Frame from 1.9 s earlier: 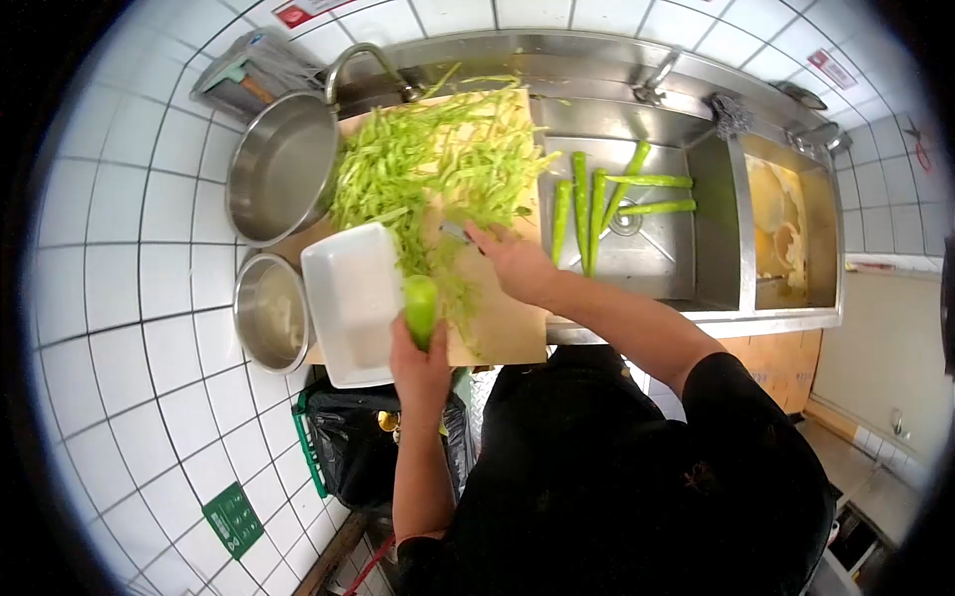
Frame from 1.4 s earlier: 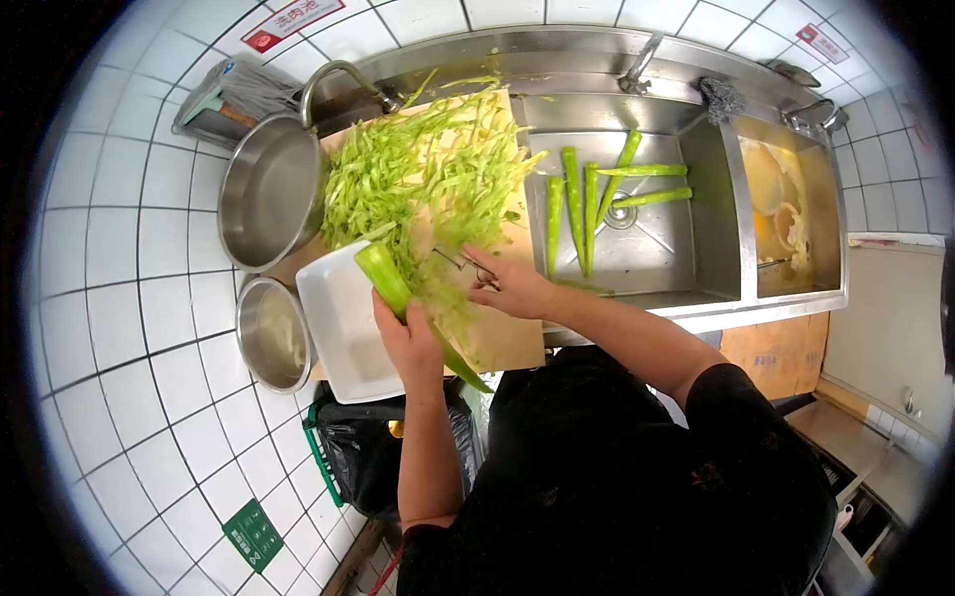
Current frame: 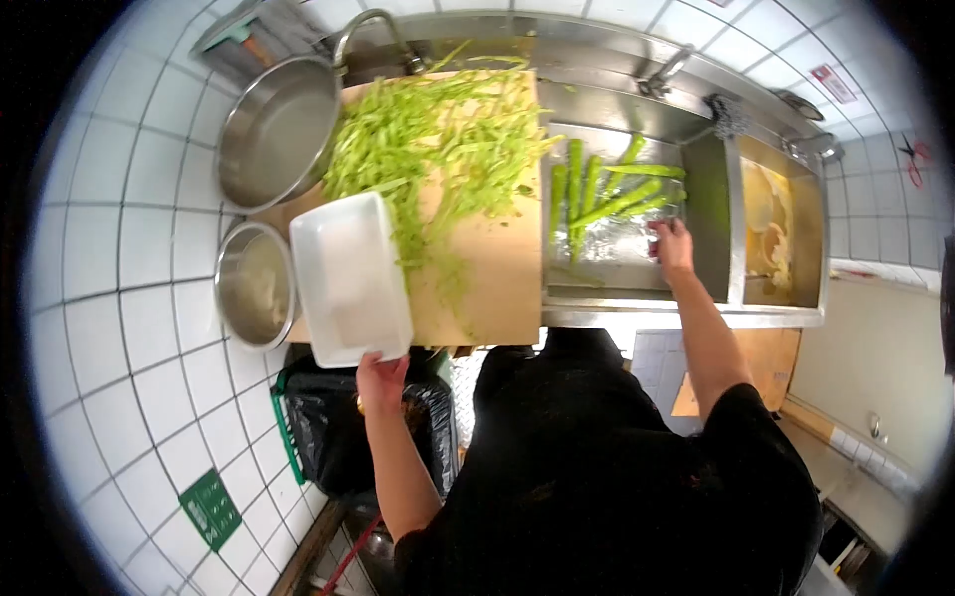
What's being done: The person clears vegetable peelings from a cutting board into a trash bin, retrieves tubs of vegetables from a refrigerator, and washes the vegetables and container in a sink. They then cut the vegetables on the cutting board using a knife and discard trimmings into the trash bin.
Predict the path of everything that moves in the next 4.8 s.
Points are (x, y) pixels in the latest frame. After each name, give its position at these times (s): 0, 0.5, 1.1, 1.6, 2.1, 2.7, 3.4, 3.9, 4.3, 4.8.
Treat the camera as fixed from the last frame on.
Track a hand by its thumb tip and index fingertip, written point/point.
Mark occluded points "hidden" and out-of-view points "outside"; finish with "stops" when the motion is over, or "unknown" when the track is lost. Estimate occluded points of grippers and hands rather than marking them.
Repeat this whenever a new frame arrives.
metal vegetable peeler: (664, 226) (701, 138) (680, 94) (686, 115) (672, 101) (694, 135) (687, 139) (635, 150) (618, 168) (689, 181)
white rectangular plastic tub: (351, 279) (394, 240) (606, 153) (627, 149) (618, 158) (616, 144) (628, 133) (581, 87) (601, 91) (603, 128)
left hand: (373, 348)/(383, 338) (428, 346)/(399, 324) (624, 208)/(576, 193) (640, 203)/(585, 181) (632, 214)/(599, 201) (629, 209)/(603, 192) (638, 193)/(631, 176) (609, 159)/(575, 132) (621, 138)/(564, 111) (606, 137)/(576, 126)
right hand: (660, 225)/(655, 223) (685, 154)/(685, 140) (672, 106)/(674, 95) (678, 128)/(679, 116) (679, 119)/(670, 97) (686, 137)/(680, 138) (679, 145)/(675, 145) (629, 138)/(617, 139) (617, 143)/(605, 137) (683, 134)/(656, 143)

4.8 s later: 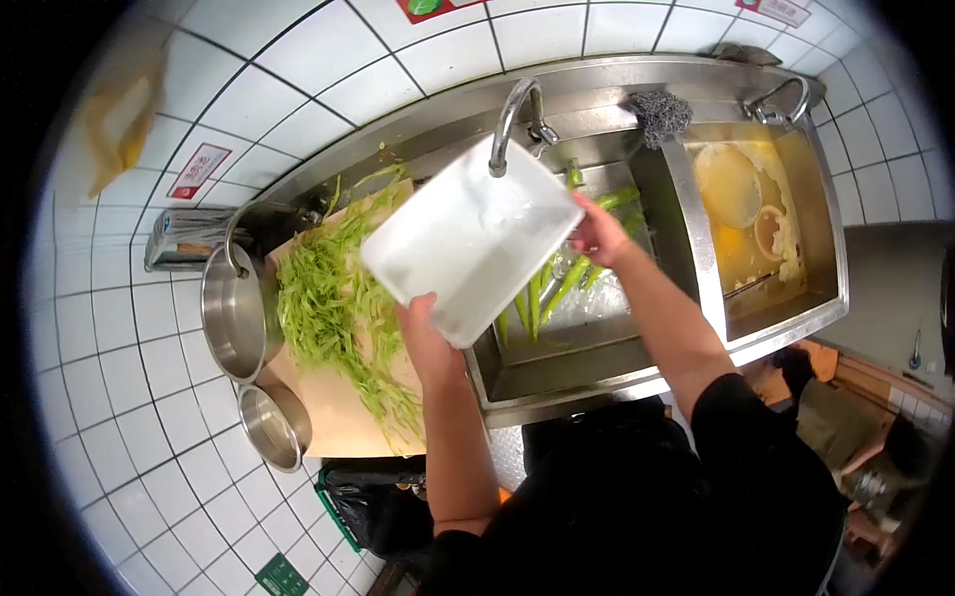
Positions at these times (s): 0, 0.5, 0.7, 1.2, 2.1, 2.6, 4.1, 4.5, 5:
metal vegetable peeler: (593, 261) (678, 248) (673, 278) (631, 265) (573, 191) (515, 237) (507, 320) (584, 317) (633, 352)
white rectangular plastic tub: (472, 238) (585, 219) (583, 230) (515, 256) (444, 264) (408, 300) (358, 478) (318, 475) (251, 482)
left hand: (430, 298)/(418, 277) (508, 221)/(497, 222) (513, 195)/(504, 186) (448, 292)/(456, 283) (446, 336)/(370, 309) (479, 395)/(399, 410) (394, 554)/(385, 561) (369, 549)/(334, 550) (278, 529)/(276, 515)
right hand: (576, 193)/(558, 207) (669, 248)/(674, 222) (665, 263)/(661, 243) (611, 251)/(600, 243) (545, 200)/(538, 198) (495, 230)/(492, 223) (523, 262)/(527, 275) (591, 279)/(597, 284) (642, 326)/(644, 333)

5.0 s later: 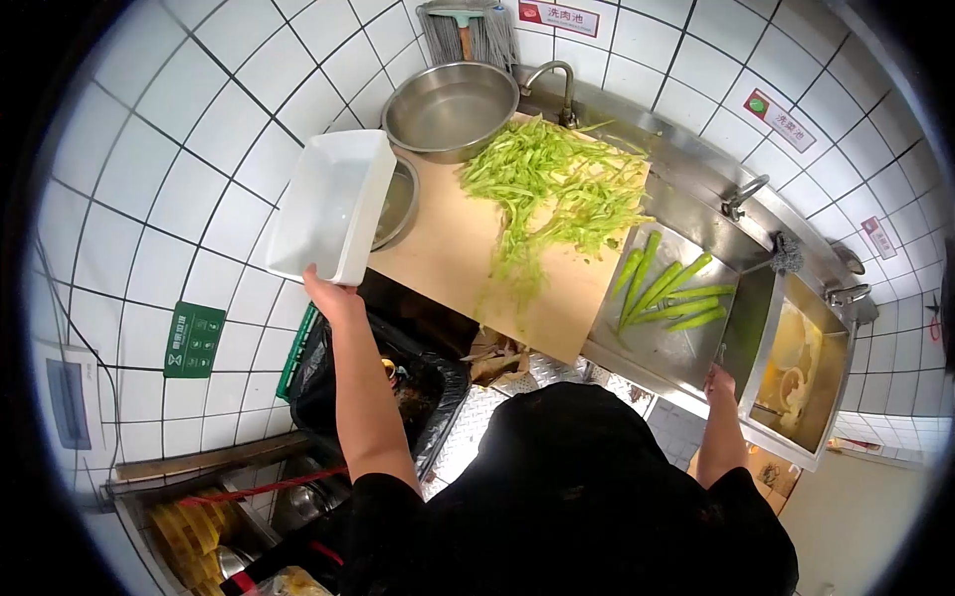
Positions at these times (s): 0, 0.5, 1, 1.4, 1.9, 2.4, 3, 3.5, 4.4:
metal vegetable peeler: (721, 358) (714, 352) (708, 337) (759, 369) (756, 380) stops
white rectangular plastic tub: (331, 206) (341, 194) (352, 191) (344, 199) stops
large bunch of green peelings: (549, 182) (549, 182) (549, 182) (549, 182) (549, 182) (549, 182) (534, 181) (518, 196) (525, 231)
left hand: (310, 265)/(316, 257) (315, 244)/(324, 240) (314, 233)/(329, 233) (357, 295)/(347, 294) (515, 307)/(483, 289) (532, 266)/(491, 241) (528, 293)/(490, 278) (505, 253)/(472, 244) (506, 222)/(481, 202)
right hand: (713, 362)/(712, 368) (706, 358)/(705, 365) (710, 334)/(704, 335) (749, 380)/(755, 386) (750, 390)/(760, 394) (633, 248)/(639, 207) (598, 172)/(595, 140) (540, 145)/(515, 119) (586, 205)/(548, 173)

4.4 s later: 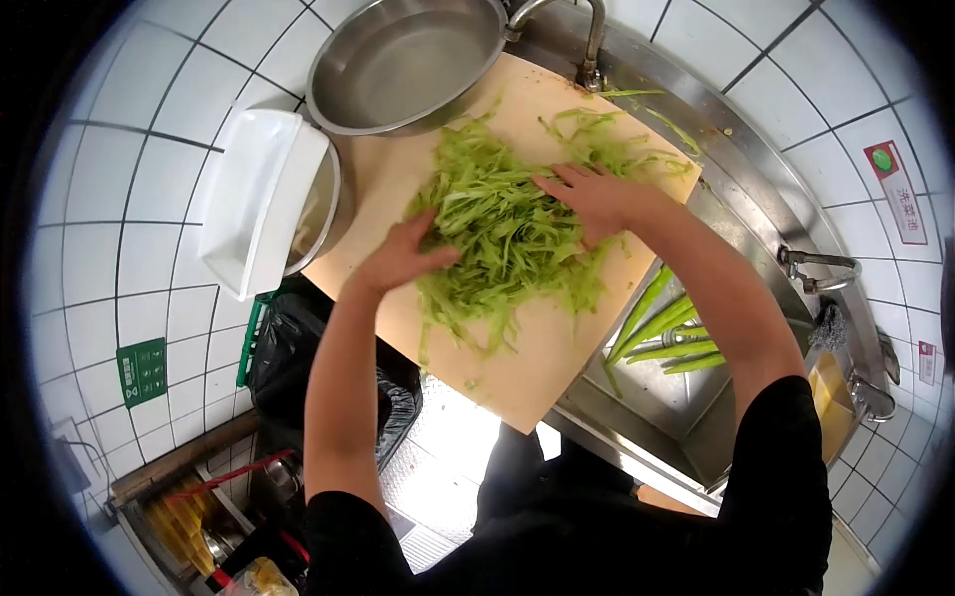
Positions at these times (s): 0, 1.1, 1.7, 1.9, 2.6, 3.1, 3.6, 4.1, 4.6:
large bunch of green peelings: (504, 231) (343, 189) (348, 383) stops
small bunch of green peelings: hidden (327, 450) (327, 450) (429, 292) (527, 204) (532, 224) (545, 255) (535, 240) (535, 240)
left hand: (454, 257)/(428, 208) (303, 385)/(222, 331) (333, 445)/(309, 436) (402, 409)/(349, 389) (493, 286)/(439, 267) (482, 164)/(435, 152) (493, 241)/(473, 201) (468, 255)/(442, 223) (464, 256)/(443, 224)
right hand: (588, 235)/(536, 173) (280, 367)/(201, 326) (357, 437)/(323, 420) (469, 323)/(478, 276) (550, 190)/(583, 159) (558, 217)/(548, 191) (549, 198)/(547, 182) (606, 80)/(602, 73) (690, 151)/(680, 135)

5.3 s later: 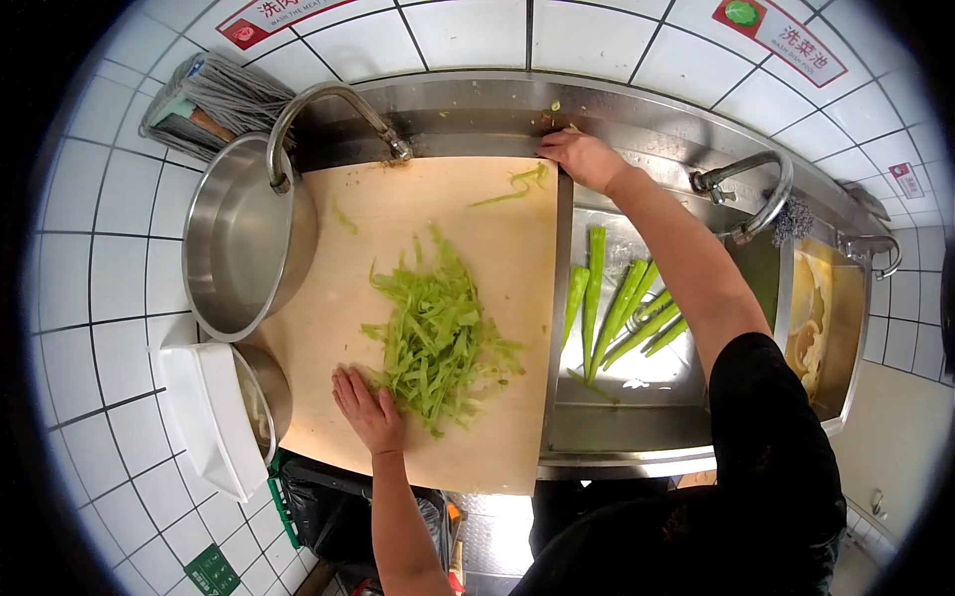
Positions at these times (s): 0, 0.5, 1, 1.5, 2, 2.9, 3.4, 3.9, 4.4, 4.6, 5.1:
small bunch of green peelings: (436, 337) (436, 337) (436, 337) (436, 337) (436, 337) (419, 344) (410, 368) (419, 385) (415, 374) (427, 375) (425, 379)
right hand: (565, 158)/(542, 150) (490, 219)/(485, 199) (507, 201)/(512, 179) (535, 212)/(514, 189) (608, 180)/(588, 161) (431, 335)/(432, 290) (332, 234)/(333, 212) (382, 390)/(388, 376) (422, 369)/(428, 353) (452, 362)/(466, 331) (429, 391)/(451, 366)

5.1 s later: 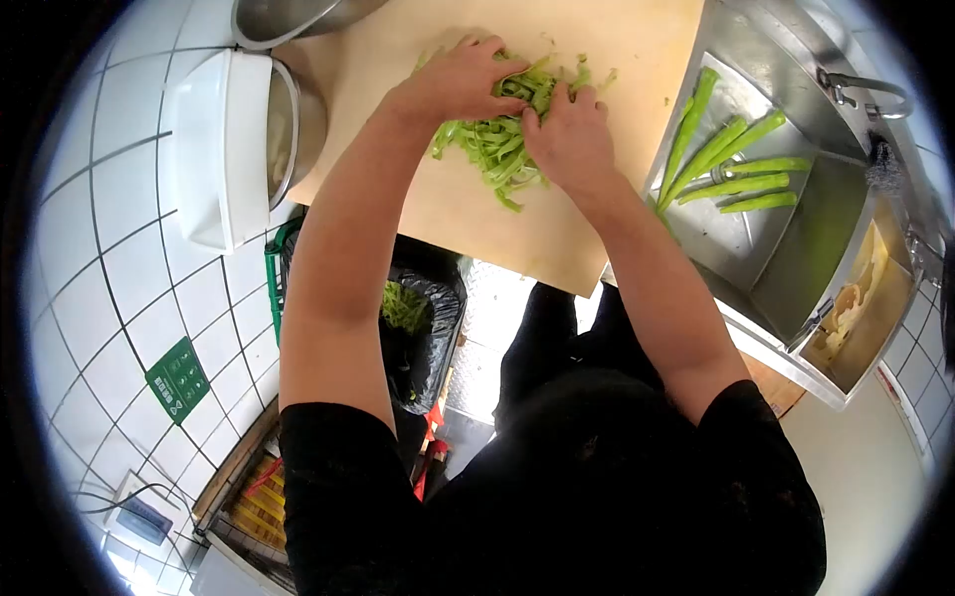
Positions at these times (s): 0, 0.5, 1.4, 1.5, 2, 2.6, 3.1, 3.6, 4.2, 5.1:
metal vegetable peeler: (810, 326) (810, 326) (810, 326) (810, 326) (810, 326) (810, 326) (810, 326) (810, 326) (821, 323) (466, 343)
small bunch of green peelings: (500, 131) (363, 332) (389, 302) stops
left hand: (515, 106)/(521, 64) (352, 342)/(345, 317) (348, 318)/(332, 302) (331, 329)/(318, 321) (376, 219)/(353, 194) (497, 229)/(499, 178) (345, 353)/(332, 342) (422, 375)/(392, 347) (455, 414)/(430, 402) (593, 488)/(586, 488)
right hand: (525, 115)/(558, 98) (387, 364)/(378, 343) (425, 385)/(413, 361) (386, 388)/(380, 370) (419, 292)/(439, 276) (526, 195)/(527, 158) (392, 319)/(413, 305) (669, 295)/(698, 247) (800, 332)/(814, 329) (524, 382)/(487, 377)

